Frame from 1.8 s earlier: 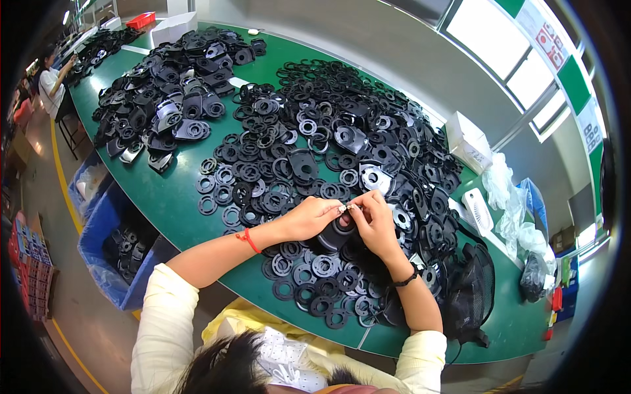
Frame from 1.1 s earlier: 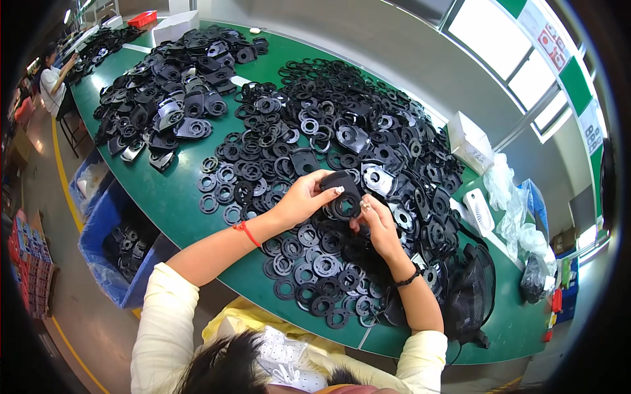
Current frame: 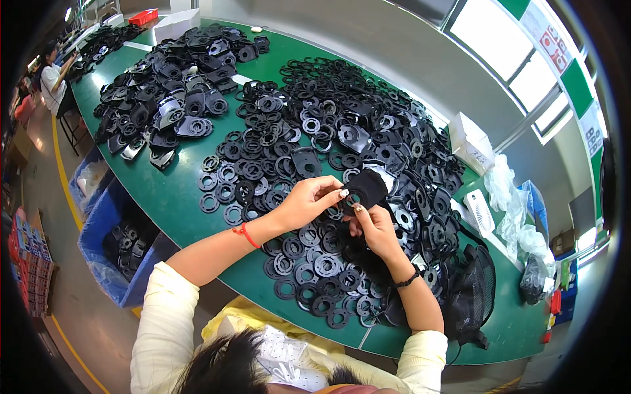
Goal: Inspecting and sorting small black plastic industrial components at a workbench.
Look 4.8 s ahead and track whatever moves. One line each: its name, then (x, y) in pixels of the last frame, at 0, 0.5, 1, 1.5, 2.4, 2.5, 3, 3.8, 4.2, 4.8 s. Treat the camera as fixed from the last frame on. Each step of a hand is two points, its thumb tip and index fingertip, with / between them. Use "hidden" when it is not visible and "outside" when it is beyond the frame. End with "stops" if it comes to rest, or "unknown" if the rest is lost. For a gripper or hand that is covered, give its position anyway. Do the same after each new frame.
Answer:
black plastic plate with round hole: (363, 191) (354, 197) (227, 87) (171, 109) stops
black plastic plate with round hole: hidden hidden hidden hidden hidden hidden hidden (271, 140) (332, 212) (341, 207)
left hand: (342, 193)/(345, 197) (336, 190)/(333, 194) (219, 101)/(227, 99) (247, 105)/(242, 100) (298, 103)/(290, 94) (314, 111)/(308, 104) (313, 134)/(318, 126) (277, 150)/(274, 125) (332, 211)/(340, 175) (348, 229)/(348, 182)
right hand: (358, 205)/(347, 218) (341, 221)/(335, 224) (340, 222)/(334, 221) (335, 226)/(335, 223) (332, 231)/(332, 227) (334, 230)/(334, 227) (333, 229)/(333, 226) (340, 216)/(351, 216) (360, 202)/(357, 190) (358, 206)/(358, 192)

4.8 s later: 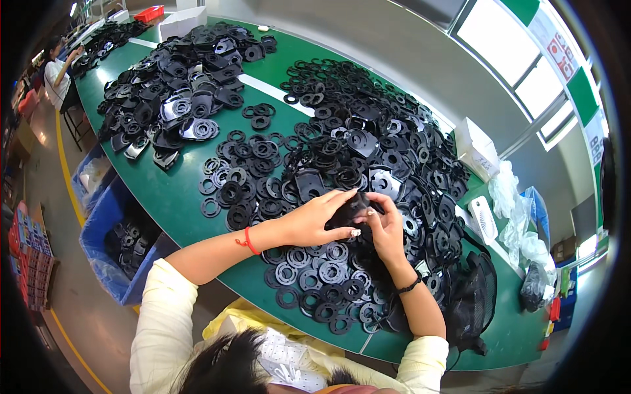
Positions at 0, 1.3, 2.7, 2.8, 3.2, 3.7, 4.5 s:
black plastic plate with round hole: (347, 213) (334, 194) (342, 216) (343, 215) (342, 220) (338, 232) (340, 217)
black plastic ring: hidden hidden (347, 202) (349, 201) (351, 207) (353, 224) (352, 205)
left hand: (353, 235)/(355, 187) (335, 184)/(342, 185) (346, 206)/(352, 205) (345, 205)/(351, 204) (345, 209)/(347, 210) (345, 229)/(344, 219) (337, 194)/(348, 197)
right hand: (364, 212)/(364, 197) (372, 194)/(377, 197) (340, 224)/(352, 212) (340, 222)/(354, 207) (346, 219)/(361, 186) (336, 245)/(348, 198) (345, 219)/(358, 190)

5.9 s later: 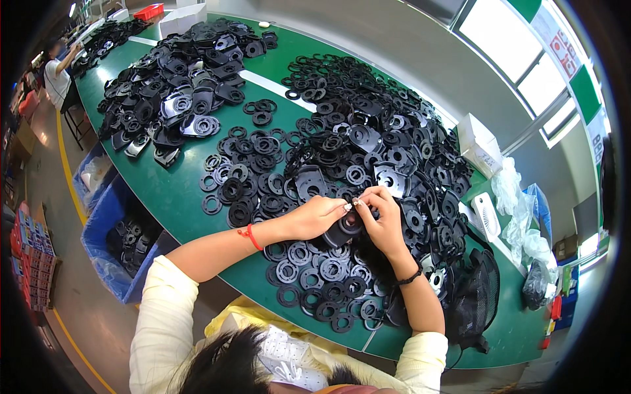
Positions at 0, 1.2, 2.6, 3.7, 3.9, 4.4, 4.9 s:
black plastic plate with round hole: (344, 227) (353, 200) (356, 189) (179, 106) stops
black plastic plate with round hole: (311, 183) (311, 183) (311, 183) (311, 183) (311, 183) (320, 189) (332, 196)
left hand: (347, 209)/(348, 215) (348, 203)/(359, 180) (338, 180)/(337, 184) (272, 139)/(271, 127) (277, 145)/(278, 127) (276, 145)/(269, 136) (294, 133)/(289, 125)
right hand: (359, 203)/(362, 203) (360, 207)/(357, 208) (351, 213)/(351, 206) (347, 213)/(357, 197) (352, 208)/(358, 184) (329, 227)/(330, 202) (341, 218)/(336, 202)

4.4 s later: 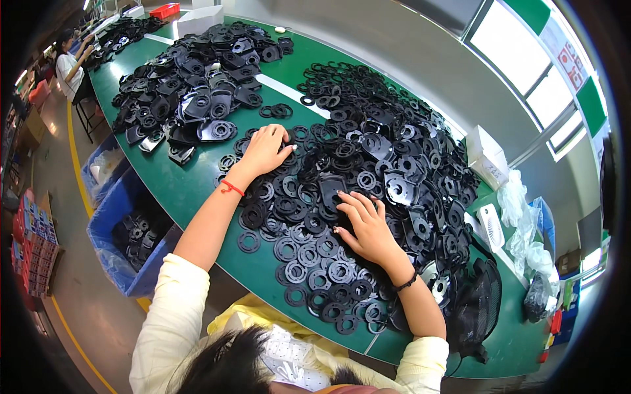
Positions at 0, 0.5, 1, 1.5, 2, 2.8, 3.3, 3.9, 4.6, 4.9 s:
black plastic plate with round hole: (332, 193) (343, 201) (356, 191) (339, 193) (332, 196) (336, 201) (340, 206) (347, 207) (357, 218) (353, 214)
black plastic ring: hidden (308, 136) (360, 187) (343, 186) (342, 185) (346, 193) (349, 198) (354, 197) hidden hidden
left hand: (290, 149)/(283, 140) (309, 137)/(304, 130) (349, 205)/(360, 201) (344, 192)/(338, 163) (344, 175)/(337, 177) (349, 182)/(347, 188) (347, 187)/(349, 194) (349, 191)/(353, 193) (354, 201)/(358, 201) (352, 202)/(355, 196)
right hand: (339, 231)/(340, 207) (350, 223)/(347, 206) (376, 205)/(378, 192) (377, 209)/(380, 186) (376, 206)/(385, 187) (371, 206)/(387, 181) (384, 210)/(397, 200) (384, 214)/(400, 207) (356, 217)/(363, 186) (352, 219)/(367, 184)

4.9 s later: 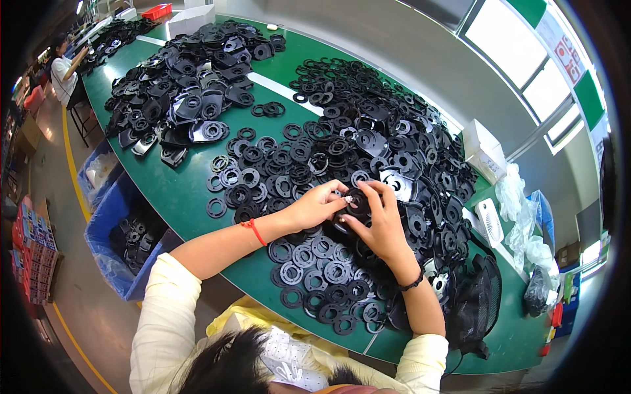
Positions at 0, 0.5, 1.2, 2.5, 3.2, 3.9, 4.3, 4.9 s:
black plastic plate with round hole: (349, 213) (348, 213) (345, 225) (352, 207) (359, 195) (267, 97) (217, 100) (217, 105)
black plastic ring: (357, 202) (356, 200) (351, 219) hidden hidden hidden hidden hidden
left hand: (347, 201)/(350, 194) (348, 200)/(348, 194) (349, 205)/(351, 208) (352, 205)/(354, 195) (346, 188)/(344, 194) (257, 106)/(263, 110) (235, 106)/(210, 101) (237, 126)/(235, 117)
right hand: (348, 218)/(362, 183) (354, 214)/(367, 186) (363, 205)/(362, 208) (361, 207)/(358, 221) (349, 215)/(349, 219) (356, 209)/(352, 216) (355, 211)/(354, 212) (350, 217)/(352, 216)

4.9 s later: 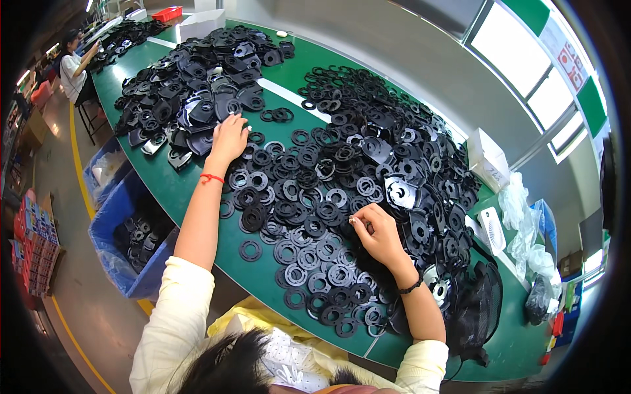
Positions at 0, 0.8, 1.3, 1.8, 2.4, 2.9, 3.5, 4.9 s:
black plastic plate with round hole: hidden hidden (256, 124) (256, 124) (251, 97) stops
left hand: (246, 130)/(243, 121) (264, 137)/(266, 128) (287, 135)/(287, 122) (309, 133)/(310, 123) (253, 123)/(262, 111) (307, 136)/(307, 123) (310, 128)/(310, 122) (353, 208)/(352, 193)
right hand: (354, 221)/(356, 220) (353, 222)/(355, 222) (353, 223)/(354, 222) (351, 224)/(354, 223) (349, 223)/(352, 222) (350, 224)/(353, 222) (349, 225)/(352, 222) (367, 206)/(361, 192)

